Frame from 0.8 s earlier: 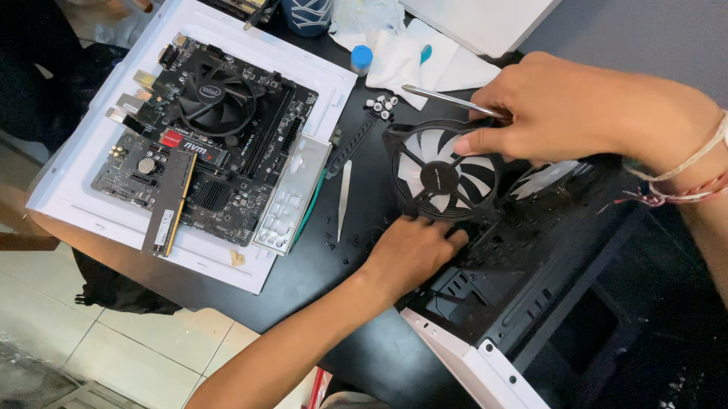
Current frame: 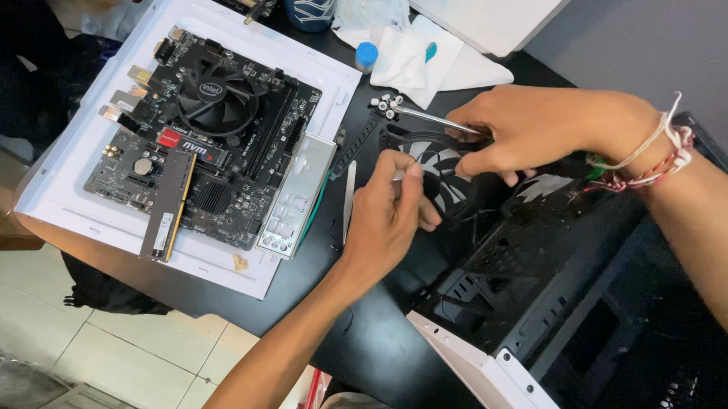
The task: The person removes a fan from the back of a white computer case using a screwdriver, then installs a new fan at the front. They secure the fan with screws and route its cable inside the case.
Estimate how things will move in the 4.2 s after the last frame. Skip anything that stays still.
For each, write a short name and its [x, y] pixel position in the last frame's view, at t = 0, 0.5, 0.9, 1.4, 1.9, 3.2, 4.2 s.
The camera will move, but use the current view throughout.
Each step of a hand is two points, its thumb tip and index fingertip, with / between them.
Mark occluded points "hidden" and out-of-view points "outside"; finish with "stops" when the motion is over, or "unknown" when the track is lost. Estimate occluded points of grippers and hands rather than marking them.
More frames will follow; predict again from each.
black case fan with white blades: [432, 177] [426, 146] [428, 146] [423, 145] [434, 140] [419, 164] [420, 171]
green-handled screwdriver: [491, 136] [488, 142] [487, 134] [490, 108] [498, 99] [471, 118] [482, 104]
left hand: [418, 171]/[419, 182] [434, 161]/[419, 179] [450, 178]/[440, 166] [490, 235]/[487, 228] [470, 218]/[454, 213] [458, 210]/[447, 208] [461, 193]/[435, 212]
right hand: [456, 174]/[489, 159] [442, 213]/[457, 163] [449, 177]/[474, 155] [450, 146]/[456, 134] [465, 140]/[476, 134] [449, 156]/[443, 149] [455, 91]/[479, 123]

